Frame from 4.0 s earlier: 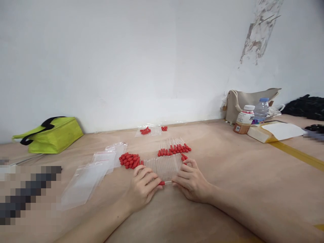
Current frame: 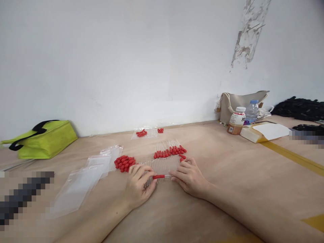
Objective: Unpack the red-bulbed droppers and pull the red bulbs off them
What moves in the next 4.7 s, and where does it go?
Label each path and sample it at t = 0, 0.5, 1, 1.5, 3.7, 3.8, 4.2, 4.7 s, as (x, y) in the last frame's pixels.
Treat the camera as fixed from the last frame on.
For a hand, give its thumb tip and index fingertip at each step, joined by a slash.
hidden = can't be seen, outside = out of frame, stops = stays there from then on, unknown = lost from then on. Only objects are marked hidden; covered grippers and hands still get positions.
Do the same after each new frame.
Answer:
red rubber bulb: (158, 177) (162, 188) (152, 186) (122, 144) hidden hidden hidden hidden
clear glass dropper tube: (170, 176) (172, 187) (178, 180) (171, 157) hidden hidden hidden hidden
red rubber bulb: (155, 157) (155, 157) (155, 157) (155, 157) (155, 156) (154, 159) (152, 177) (159, 182)
clear glass dropper tube: hidden hidden hidden hidden (155, 147) (155, 147) (166, 173) (168, 181)
left hand: (155, 178)/(157, 175) (158, 188)/(161, 189) (151, 186)/(156, 187) (121, 144)/(122, 140) (156, 150)/(153, 154) (154, 149)/(152, 153) (151, 176)/(152, 177) (159, 184)/(161, 181)
right hand: (174, 177)/(170, 174) (176, 184)/(177, 186) (184, 179)/(183, 181) (175, 158)/(170, 157) (189, 157)/(187, 158) (189, 158)/(186, 158) (175, 180)/(171, 163) (171, 182)/(167, 180)

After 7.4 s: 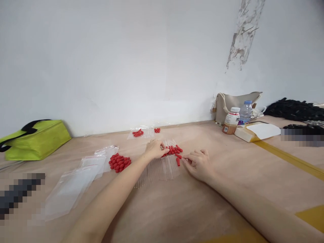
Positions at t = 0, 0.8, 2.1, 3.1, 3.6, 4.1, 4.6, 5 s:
red rubber bulb: (153, 163) (151, 176) (130, 161) (106, 153) hidden hidden hidden hidden
clear glass dropper tube: hidden (162, 167) (178, 158) (172, 169) hidden hidden hidden hidden
red rubber bulb: hidden hidden hidden (154, 155) (154, 155) (151, 164) (146, 177) (149, 179)
clear glass dropper tube: hidden hidden hidden hidden hidden (154, 146) (160, 176) (160, 179)
left hand: (168, 150)/(164, 150) (146, 180)/(148, 179) (127, 168)/(133, 163) (114, 150)/(113, 153) (146, 152)/(144, 152) (153, 145)/(151, 144) (144, 177)/(147, 174) (148, 180)/(151, 180)
right hand: (185, 159)/(182, 160) (172, 178)/(168, 160) (185, 161)/(181, 161) (170, 181)/(169, 168) (171, 181)/(170, 165) (176, 161)/(175, 160) (166, 184)/(165, 166) (163, 180)/(160, 179)

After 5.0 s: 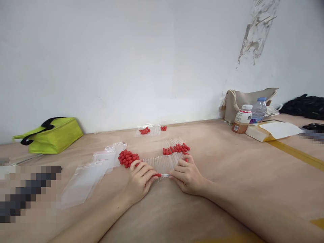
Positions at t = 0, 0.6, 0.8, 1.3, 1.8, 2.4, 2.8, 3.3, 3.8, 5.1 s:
red rubber bulb: (157, 175) (138, 155) (125, 145) (120, 146) (128, 145) (139, 143) stops
clear glass dropper tube: (168, 175) (178, 158) (178, 155) (173, 165) hidden hidden hidden hidden hidden hidden
red rubber bulb: hidden hidden hidden hidden hidden hidden hidden (181, 145) (184, 147) (175, 170)
clear glass dropper tube: hidden hidden hidden hidden hidden hidden hidden (178, 141) (176, 142) (155, 169)
left hand: (156, 176)/(159, 176) (134, 159)/(138, 153) (125, 147)/(123, 142) (128, 147)/(124, 147) (128, 145)/(126, 149) (125, 141)/(123, 144) (153, 171)/(151, 175) (154, 173)/(153, 175) (153, 172)/(154, 167) (148, 172)/(152, 171)
right hand: (171, 176)/(168, 175) (183, 160)/(179, 160) (181, 156)/(177, 156) (173, 164)/(174, 164) (168, 175)/(171, 164) (184, 147)/(183, 149) (183, 142)/(186, 144) (178, 143)/(182, 147) (179, 146)/(182, 149) (180, 169)/(178, 171)

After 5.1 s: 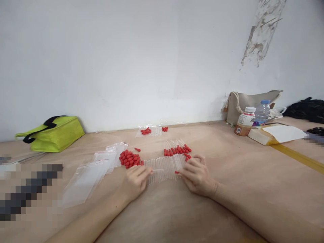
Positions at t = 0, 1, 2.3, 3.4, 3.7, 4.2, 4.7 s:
red rubber bulb: (177, 172) (194, 154) (193, 157) hidden hidden hidden hidden
clear glass dropper tube: (157, 171) (169, 166) hidden hidden hidden hidden hidden
red rubber bulb: (165, 153) (165, 153) (162, 151) (161, 184) (161, 188) (150, 178) (138, 151)
clear glass dropper tube: hidden hidden (164, 144) (171, 183) (171, 186) (176, 169) (175, 156)
left hand: (149, 173)/(154, 172) (176, 175)/(174, 172) (165, 145)/(163, 149) (159, 185)/(159, 187) (159, 187)/(160, 191) (145, 182)/(151, 176) (137, 154)/(140, 147)
right hand: (182, 171)/(180, 173) (193, 153)/(190, 155) (196, 152)/(194, 153) (175, 182)/(173, 183) (177, 184)/(176, 185) (184, 169)/(182, 169) (179, 158)/(174, 157)

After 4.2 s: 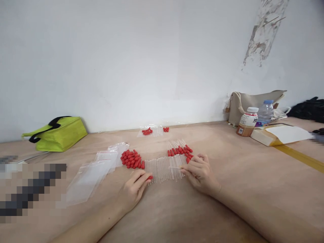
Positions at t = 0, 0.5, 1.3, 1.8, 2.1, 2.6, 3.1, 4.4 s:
red rubber bulb: (150, 178) (139, 151) (124, 148) hidden hidden hidden hidden hidden
clear glass dropper tube: (176, 169) (175, 156) (166, 170) hidden hidden hidden hidden hidden
red rubber bulb: hidden hidden hidden hidden (186, 147) (184, 156) (180, 167) (175, 181)
clear glass dropper tube: hidden hidden hidden hidden (182, 142) (177, 143) (166, 168) (167, 181)
left hand: (146, 181)/(152, 176) (137, 154)/(140, 147) (132, 148)/(130, 148) (130, 140)/(128, 141) (164, 162)/(164, 159) (160, 175)/(162, 174) (157, 174)/(160, 163) (156, 180)/(161, 181)
right hand: (185, 169)/(182, 169) (179, 158)/(174, 157) (163, 181)/(165, 170) (167, 168)/(168, 161) (184, 146)/(188, 150) (179, 146)/(182, 148) (180, 167)/(178, 162) (180, 179)/(178, 180)

